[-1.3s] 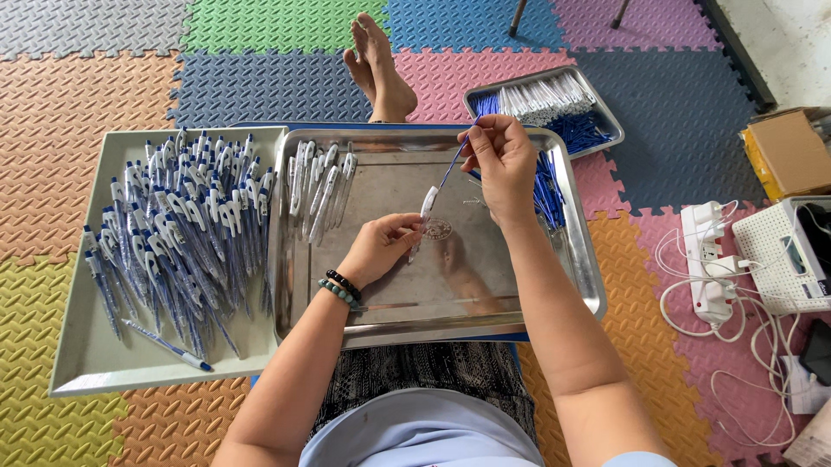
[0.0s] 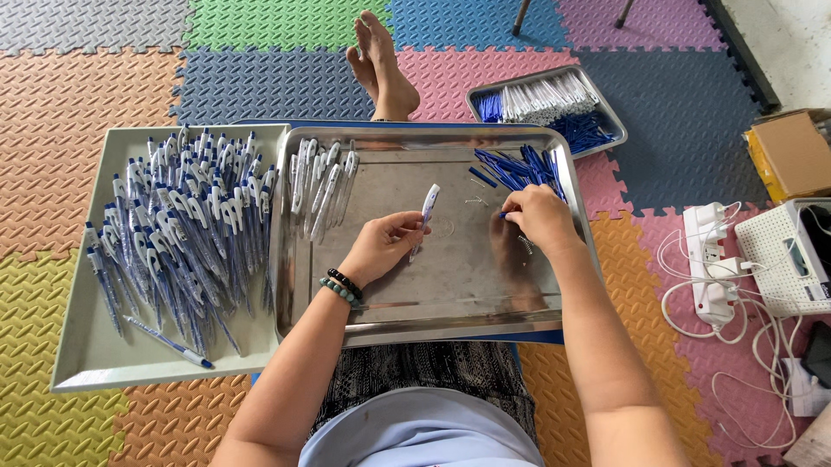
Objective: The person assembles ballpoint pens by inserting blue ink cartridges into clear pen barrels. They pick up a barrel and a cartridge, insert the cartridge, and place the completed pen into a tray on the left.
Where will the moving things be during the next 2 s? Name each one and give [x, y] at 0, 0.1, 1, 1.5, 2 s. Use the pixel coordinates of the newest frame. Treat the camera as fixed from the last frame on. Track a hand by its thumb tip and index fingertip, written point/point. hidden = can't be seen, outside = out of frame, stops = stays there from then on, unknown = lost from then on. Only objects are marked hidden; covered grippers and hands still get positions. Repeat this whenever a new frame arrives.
blue pen plunger: [504, 214] [502, 211] [467, 177] [457, 181] [450, 179]
right hand: [507, 218]/[507, 211] [504, 214]/[505, 207] [455, 172]/[462, 169] [446, 178]/[449, 174] [451, 174]/[451, 163]

